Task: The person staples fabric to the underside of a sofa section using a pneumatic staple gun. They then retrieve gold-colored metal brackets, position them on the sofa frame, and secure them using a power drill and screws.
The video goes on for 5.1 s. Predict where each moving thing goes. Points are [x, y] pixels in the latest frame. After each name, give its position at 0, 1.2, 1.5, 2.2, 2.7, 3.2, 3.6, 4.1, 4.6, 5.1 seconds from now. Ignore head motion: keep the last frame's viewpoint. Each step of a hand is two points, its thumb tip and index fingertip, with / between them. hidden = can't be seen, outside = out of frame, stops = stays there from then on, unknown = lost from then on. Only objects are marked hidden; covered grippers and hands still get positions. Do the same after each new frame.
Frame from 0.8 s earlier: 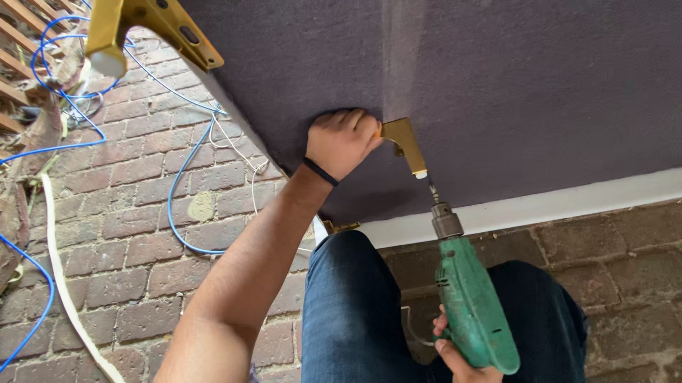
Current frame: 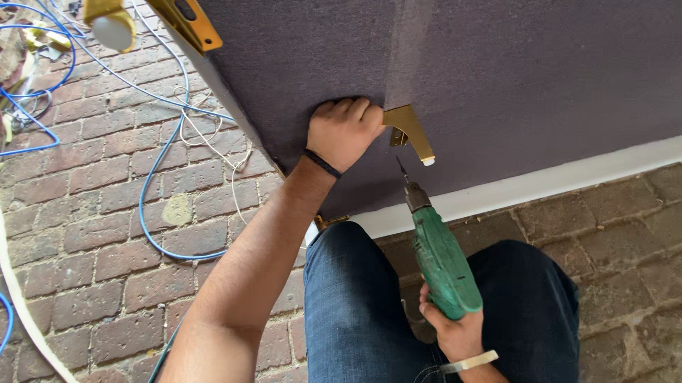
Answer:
green power drill: [441, 255] [424, 234] [425, 233] [428, 226] [420, 218] [420, 206] [413, 207] [396, 222] [394, 236] [395, 236]
small dark screw: [399, 162] [398, 149] [395, 148] [396, 149] [394, 145] hidden hidden hidden hidden hidden
left hand: [384, 128]/[369, 121] [384, 126]/[370, 120] [384, 128]/[370, 121] [385, 129]/[373, 118] [382, 125]/[372, 113] [379, 121]/[363, 116] [355, 121]/[350, 113] [320, 126]/[325, 126] [323, 146]/[333, 140] [327, 133]/[337, 131]
right hand: [423, 306]/[428, 277] [406, 278]/[410, 265] [407, 275]/[412, 267] [422, 263]/[425, 254] [418, 251]/[423, 242] [416, 243]/[419, 234] [408, 246]/[417, 235] [394, 269]/[402, 259] [392, 282]/[397, 270] [394, 284]/[398, 272]

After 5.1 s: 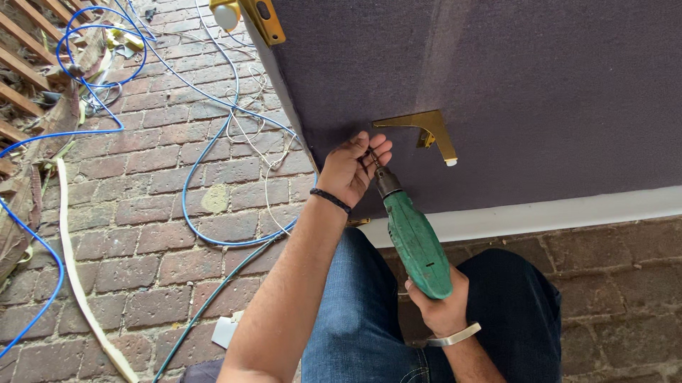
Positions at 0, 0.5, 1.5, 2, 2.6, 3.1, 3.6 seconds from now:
green power drill: [415, 237] [419, 237] [411, 221] [405, 220] [409, 208] [404, 206] [437, 241]
small dark screw: [372, 153] [379, 151] [381, 135] [381, 133] [382, 131] hidden hidden
left hand: [362, 135]/[371, 135] [375, 135]/[385, 139] [321, 132]/[309, 134] [320, 101]/[295, 115] [315, 102]/[293, 118] [299, 151]/[319, 155] [379, 141]/[386, 146]
right hand: [409, 282]/[414, 271] [412, 281]/[418, 271] [404, 262]/[411, 255] [405, 257]/[413, 247] [405, 241]/[414, 228] [403, 243]/[413, 224] [433, 282]/[438, 271]

